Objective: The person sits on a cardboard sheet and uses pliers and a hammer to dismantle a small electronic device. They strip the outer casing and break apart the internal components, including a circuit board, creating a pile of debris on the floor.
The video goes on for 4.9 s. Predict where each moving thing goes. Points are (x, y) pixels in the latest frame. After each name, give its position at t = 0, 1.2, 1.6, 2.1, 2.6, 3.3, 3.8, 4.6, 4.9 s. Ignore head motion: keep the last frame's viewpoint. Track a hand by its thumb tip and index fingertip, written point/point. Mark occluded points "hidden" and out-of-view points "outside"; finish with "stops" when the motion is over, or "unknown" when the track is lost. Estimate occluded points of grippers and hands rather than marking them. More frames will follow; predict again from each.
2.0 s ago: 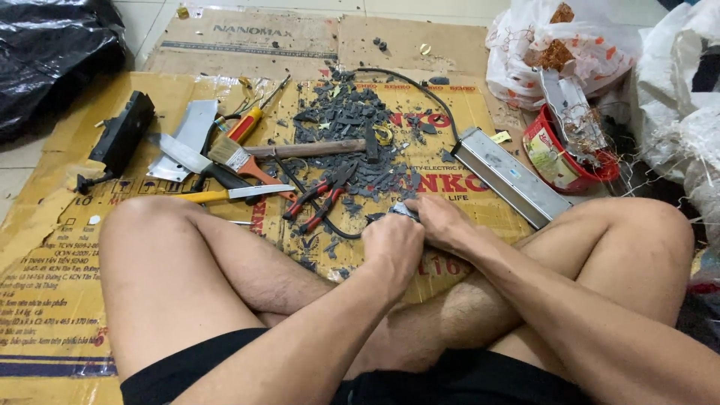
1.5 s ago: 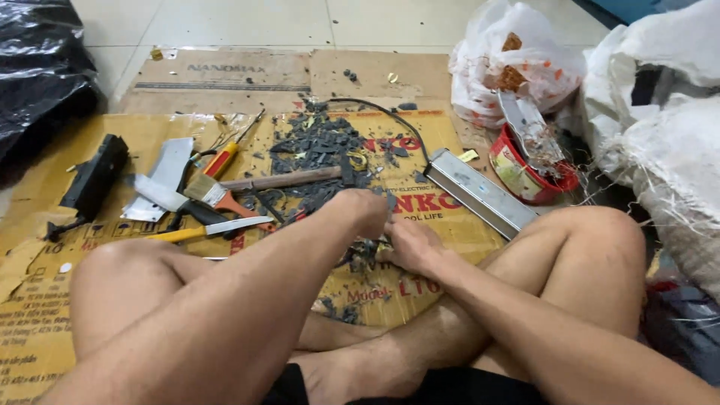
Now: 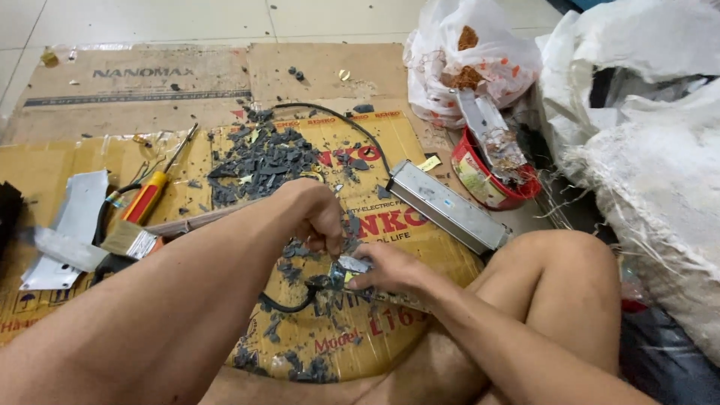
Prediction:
green circuit board with components: (356, 272) (345, 267) (356, 290) (357, 295) (358, 291) (362, 290) (366, 303) (366, 301) (357, 310)
amber-handled screwdriver: hidden hidden (321, 331) (322, 328) hidden hidden (331, 306) (303, 304) (298, 303)
left hand: (333, 256)/(315, 252) (317, 303)/(323, 291) (318, 358)/(316, 335) (318, 347)/(327, 326) (330, 334)/(337, 326) (330, 327)/(323, 329) (329, 315)/(323, 328) (300, 316)/(283, 319) (292, 312)/(271, 315)
right hand: (352, 296)/(357, 267) (334, 286)/(352, 258) (337, 304)/(364, 272) (349, 309)/(357, 281) (355, 304)/(360, 280) (356, 299)/(359, 275) (329, 305)/(357, 272) (332, 291)/(341, 269) (314, 304)/(328, 269)

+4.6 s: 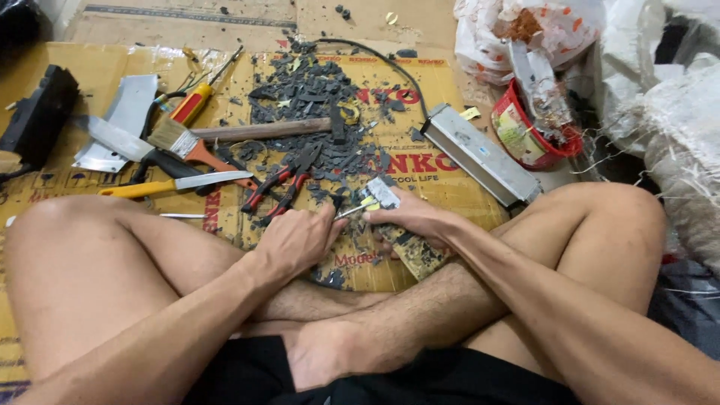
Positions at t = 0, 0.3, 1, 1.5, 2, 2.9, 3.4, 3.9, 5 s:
green circuit board with components: (397, 228) (389, 232) (388, 238) (385, 237) (381, 222) (399, 193) (388, 187) (392, 204) hidden
amber-handled screwdriver: (344, 214) (340, 210) (342, 194) (352, 190) (354, 185) (404, 152) (399, 146) (398, 154) hidden
wooden-handled hammer: (279, 128) (279, 128) (279, 128) (279, 128) (279, 128) (287, 128) (364, 96) (372, 152) (413, 117)
yellow-handled knife: (175, 185) (175, 185) (175, 185) (188, 182) (151, 174) stops
red and black pliers: (286, 180) (286, 180) (286, 180) (297, 181) (294, 182) (289, 194) stops
left hand: (341, 221)/(323, 227) (336, 215)/(315, 220) (329, 148)/(320, 162) (298, 214)/(272, 193) (283, 215)/(274, 204) (284, 142)/(283, 123) (360, 118)/(345, 144) (385, 205)/(356, 215) (410, 152)/(396, 178)
right hand: (368, 212)/(376, 199) (353, 216)/(364, 197) (366, 203)/(364, 200) (362, 201)/(362, 197) (371, 192)/(371, 191) (394, 173)/(403, 177) (384, 170)/(395, 174) (387, 180)/(395, 185) (394, 192)/(389, 181)

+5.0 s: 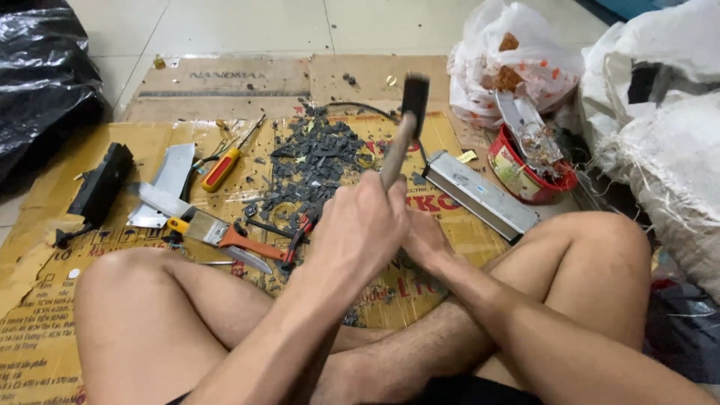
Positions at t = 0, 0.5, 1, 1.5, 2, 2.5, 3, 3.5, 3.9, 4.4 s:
green circuit board with components: hidden hidden (385, 244) (386, 248) (383, 248) (384, 243) (379, 236) (375, 243) (373, 250) (369, 252)
amber-handled screwdriver: hidden (393, 187) (390, 198) (342, 244) (360, 253) (351, 253) (340, 253) (342, 255) (344, 256) hidden
wooden-handled hammer: (394, 161) (375, 158) (369, 187) (271, 217) (299, 222) stops
left hand: (395, 189)/(387, 212) (379, 185)/(375, 158) (377, 217)/(362, 231) (289, 208)/(273, 205) (363, 260)/(352, 274) (369, 247)/(352, 256) (335, 264)/(334, 279) (338, 267)/(336, 283) (335, 264)/(339, 272) (340, 256)/(351, 256)
right hand: (394, 223)/(389, 214) (391, 228)/(391, 229) (382, 225)/(389, 230) (362, 249)/(385, 244) (366, 256)/(388, 243) (368, 257)/(386, 243) (390, 251)/(391, 229) (381, 250)/(386, 230) (375, 257)/(382, 238) (369, 261)/(377, 243)

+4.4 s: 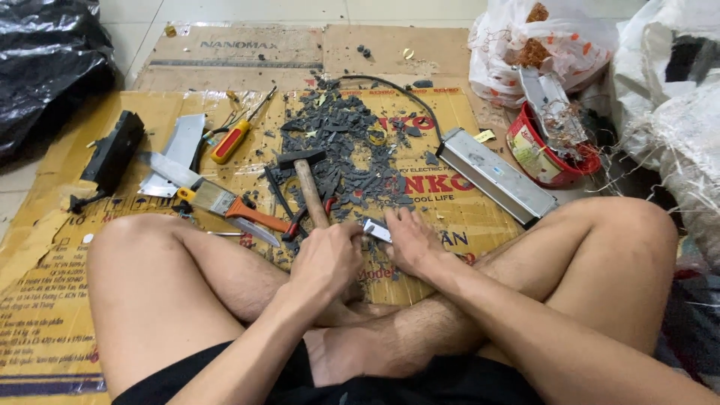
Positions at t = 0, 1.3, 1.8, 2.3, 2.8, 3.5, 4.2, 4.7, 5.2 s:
green circuit board with components: (382, 234) (378, 237) (377, 236) (379, 233) (393, 215) (392, 250) (386, 249) stops
wooden-handled hammer: (314, 200) (314, 200) (314, 200) (317, 205) (269, 175) (273, 185) stops
left hand: (353, 236)/(365, 236) (339, 252)/(351, 252) (360, 258)/(357, 259) (352, 258)/(359, 253) (289, 220)/(286, 226) (362, 263)/(370, 250) (358, 252)/(364, 240) stops
right hand: (383, 243)/(391, 225) (370, 249)/(380, 222) (368, 250)/(383, 225) (372, 245)/(389, 221) (368, 213)/(401, 203) (375, 241)/(388, 215) (360, 236)/(387, 213) (361, 236)/(387, 218) (360, 236)/(392, 213)

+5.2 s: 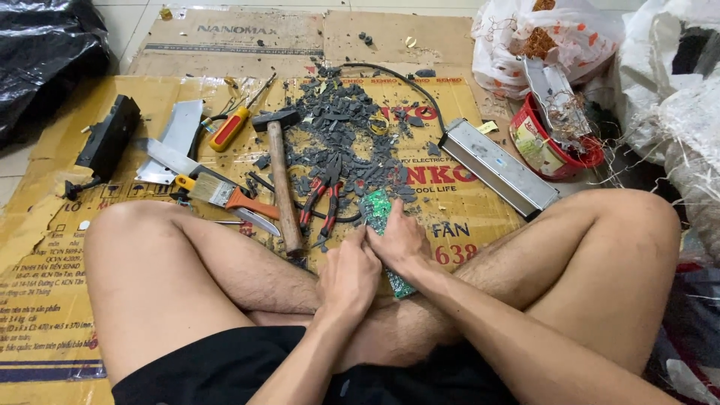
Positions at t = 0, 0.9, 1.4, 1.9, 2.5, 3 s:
right hand: (364, 229)/(396, 206) (380, 234)/(398, 205) (382, 215)/(388, 223) (371, 239)/(394, 220) (377, 237)/(396, 224) (397, 212)/(387, 236)

